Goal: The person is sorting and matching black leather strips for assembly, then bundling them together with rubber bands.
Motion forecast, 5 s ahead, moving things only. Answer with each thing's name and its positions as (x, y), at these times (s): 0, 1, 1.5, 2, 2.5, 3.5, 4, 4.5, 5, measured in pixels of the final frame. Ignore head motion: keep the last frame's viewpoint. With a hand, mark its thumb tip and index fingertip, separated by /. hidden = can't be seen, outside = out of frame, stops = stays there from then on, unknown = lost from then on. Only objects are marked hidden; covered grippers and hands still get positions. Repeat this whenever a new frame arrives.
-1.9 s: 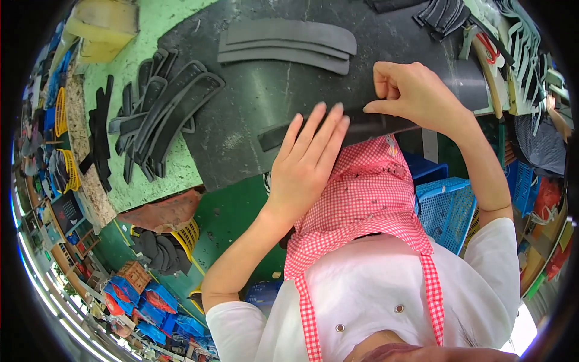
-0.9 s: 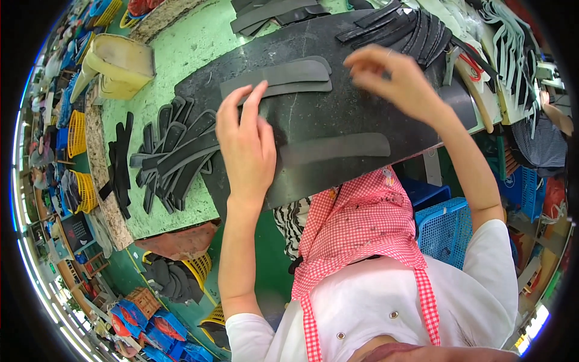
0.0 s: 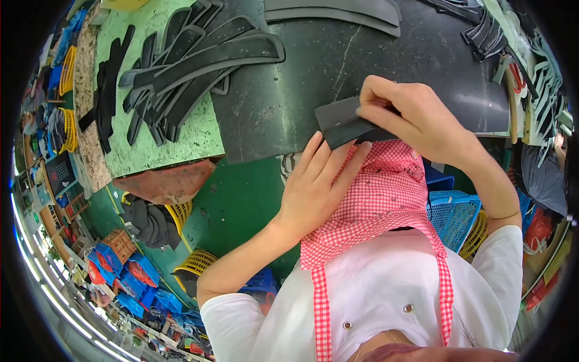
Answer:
curved grey leather strip: (355, 110) (373, 106) (214, 71) stops
narrow black leather strip: (364, 127) (375, 109) (214, 71) stops
curved grey leather strip: (333, 5) (333, 5) (333, 5) (349, 17) (387, 37) (383, 91) (375, 94) (383, 89) (359, 133)
narrow black leather strip: hidden hidden hidden hidden hidden (445, 8) (379, 90) (393, 88) (376, 133)
left hand: (338, 172)/(364, 148) (354, 152)/(364, 114) (236, 104)/(252, 74) (341, 40)/(334, 3) (382, 53)/(363, 21) (361, 164)/(383, 134) (358, 158)/(373, 124) (362, 146)/(364, 100) (316, 142)/(334, 131)
right hand: (368, 111)/(378, 107) (421, 107)/(429, 116) (371, 19)/(370, 2) (363, 24)/(365, 7) (407, 23)/(409, 16) (451, 27)/(446, 17) (357, 92)/(363, 87) (430, 100)/(434, 109) (399, 40)/(404, 34)

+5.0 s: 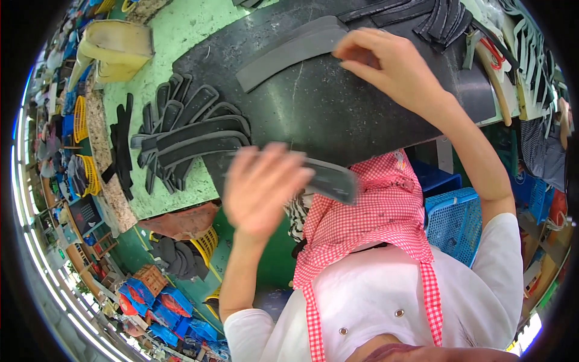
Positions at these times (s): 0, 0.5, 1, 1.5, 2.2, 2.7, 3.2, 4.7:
curved grey leather strip: (303, 172) (179, 123) (179, 123) (179, 123) (179, 123) (179, 123) (179, 123) hidden
narrow black leather strip: (306, 173) (179, 123) (179, 123) (179, 123) (179, 123) (179, 123) (179, 123) hidden
curved grey leather strip: (289, 54) (310, 61) (290, 44) (288, 75) (330, 132) (328, 132) (330, 129) (208, 144)
narrow black leather strip: hidden hidden hidden hidden (382, 17) (323, 133) (330, 129) (208, 144)
curved grey leather strip: hidden hidden (308, 70) (317, 89) (328, 78) stops
left hand: (286, 180)/(297, 168) (312, 78)/(308, 65) (279, 67)/(273, 57) (232, 85)/(230, 80) (331, 194)/(335, 168) (326, 192)/(325, 163) (325, 182)/(314, 145) (329, 178)/(334, 145)
right hand: (344, 64)/(348, 56) (332, 71)/(331, 58) (333, 68)/(337, 48) (328, 58)/(325, 46) (383, 17)/(384, 8) (308, 138)/(316, 129) (376, 123)/(389, 126) (421, 16)/(418, 7)

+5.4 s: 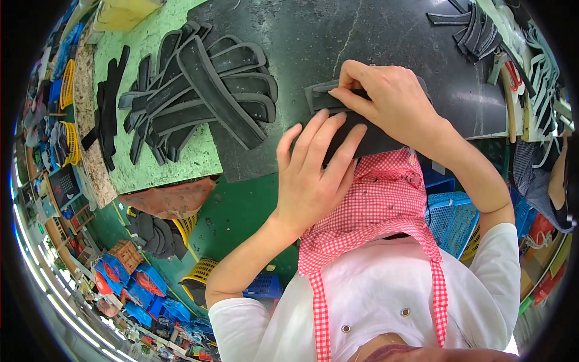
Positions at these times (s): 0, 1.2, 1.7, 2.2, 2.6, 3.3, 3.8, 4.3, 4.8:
curved grey leather strip: (362, 96) hidden (221, 63) stops
narrow black leather strip: (362, 96) hidden (221, 63) stops
curved grey leather strip: hidden (365, 78) (376, 94) (360, 102) (351, 100) (383, 119) (196, 81) stops
narrow black leather strip: hidden hidden outside (357, 101) (352, 101) (385, 119) (196, 81) stops
creased grey leather strip: hidden hidden hidden hidden hidden hidden outside outside (370, 16)
left hand: (347, 164)/(358, 124) (308, 119)/(305, 105) (356, 148)/(364, 109) (347, 168)/(350, 128) (349, 163)/(341, 118) (361, 152)/(369, 114) (229, 109)/(243, 76) outside (333, 1)/outside
right hand: (337, 94)/(351, 87) (410, 71)/(409, 61) (451, 9)/(451, 8) (347, 102)/(357, 106) (341, 100)/(353, 99) (414, 131)/(424, 139) outside outside (404, 21)/(407, 18)

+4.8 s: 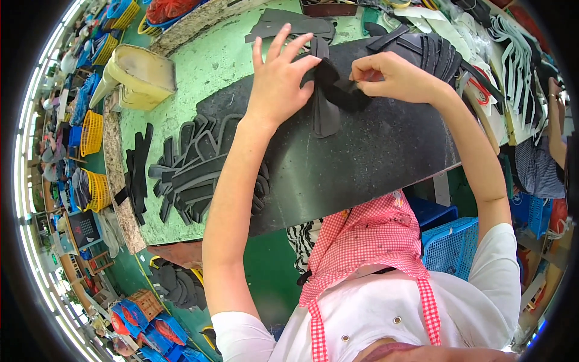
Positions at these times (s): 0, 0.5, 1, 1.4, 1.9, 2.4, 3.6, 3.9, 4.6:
creased grey leather strip: (337, 89) (332, 65) (408, 30) (346, 123) (354, 154) (351, 160) (247, 173) (326, 178) (346, 161)
curved grey leather strip: (324, 104) (345, 112) (328, 91) (310, 105) stops
left hand: (306, 80)/(317, 56) (320, 91)/(315, 78) (307, 89)/(311, 75) (352, 139)/(355, 133) (350, 169)/(354, 159) (343, 175)/(348, 162) (260, 157)/(284, 152) (312, 155)/(317, 145) (357, 212)/(355, 176)
right hand: (362, 87)/(366, 81) (341, 73)/(340, 55) (416, 7)/(406, 7) (354, 97)/(358, 82) (346, 134)/(347, 132) (345, 147)/(349, 138) (384, 147)/(378, 141) (349, 170)/(344, 146) (438, 78)/(428, 68)

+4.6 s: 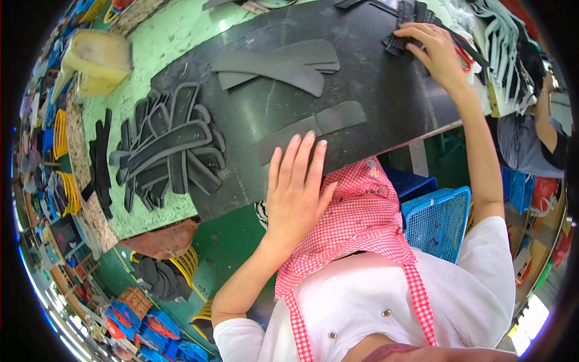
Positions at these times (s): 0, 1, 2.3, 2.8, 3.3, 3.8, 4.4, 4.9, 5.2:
creased grey leather strip: (312, 128) (300, 136) (292, 184) (170, 151) stops
narrow black leather strip: (403, 36) (287, 136) (292, 184) (170, 151) stops
curved grey leather strip: (270, 66) (270, 66) (269, 66) (268, 101) (268, 48) (294, 132) (291, 133) (297, 130) (302, 157)
narrow black leather strip: hidden hidden hidden hidden (387, 30) (327, 89) (288, 133) (298, 130) (302, 157)
left hand: (328, 184)/(324, 144) (306, 193)/(306, 162) (303, 198)/(315, 178) (304, 149)/(303, 111) (267, 66)/(267, 57) (318, 190)/(316, 154) (301, 191)/(279, 153) (295, 177)/(282, 140) (314, 181)/(323, 156)
right hand: (414, 41)/(403, 31) (271, 148)/(281, 138) (322, 96)/(331, 85) (399, 55)/(383, 39) (393, 22)/(390, 13) (330, 92)/(332, 90) (275, 139)/(286, 130) (341, 123)/(358, 127) (340, 112)/(359, 107)

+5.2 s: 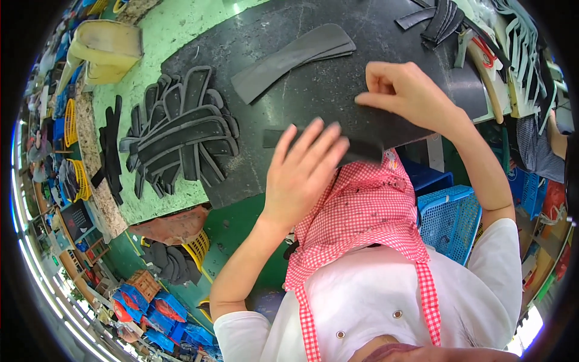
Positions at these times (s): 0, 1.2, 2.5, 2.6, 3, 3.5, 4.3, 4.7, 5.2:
curved grey leather strip: (321, 145) (190, 105) (190, 105) (190, 105) (190, 105) (190, 105) hidden hidden hidden
narrow black leather strip: (321, 145) (190, 105) (190, 105) (190, 105) (190, 105) (190, 105) hidden hidden hidden
curved grey leather strip: (291, 56) (330, 54) (340, 122) (340, 122) (301, 142) (296, 139) hidden hidden (186, 114)
narrow black leather strip: hidden hidden (346, 51) (365, 44) (296, 147) (293, 142) hidden hidden (186, 114)
curved grey leather strip: (308, 60) (308, 60) (308, 60) (308, 60) (308, 60) (308, 60) hidden hidden (335, 131)
left hand: (332, 171)/(343, 145) (324, 61)/(326, 52) (329, 118)/(343, 98) (331, 141)/(350, 120) (320, 195)/(313, 162) (314, 193)/(289, 156) (322, 117)/(323, 108) (319, 87)/(305, 73) (311, 126)/(302, 99)
right hand: (362, 100)/(383, 96) (360, 65)/(357, 54) (357, 50)/(354, 44) (372, 44)/(365, 39) (284, 148)/(289, 137) (313, 138)/(323, 128) unknown

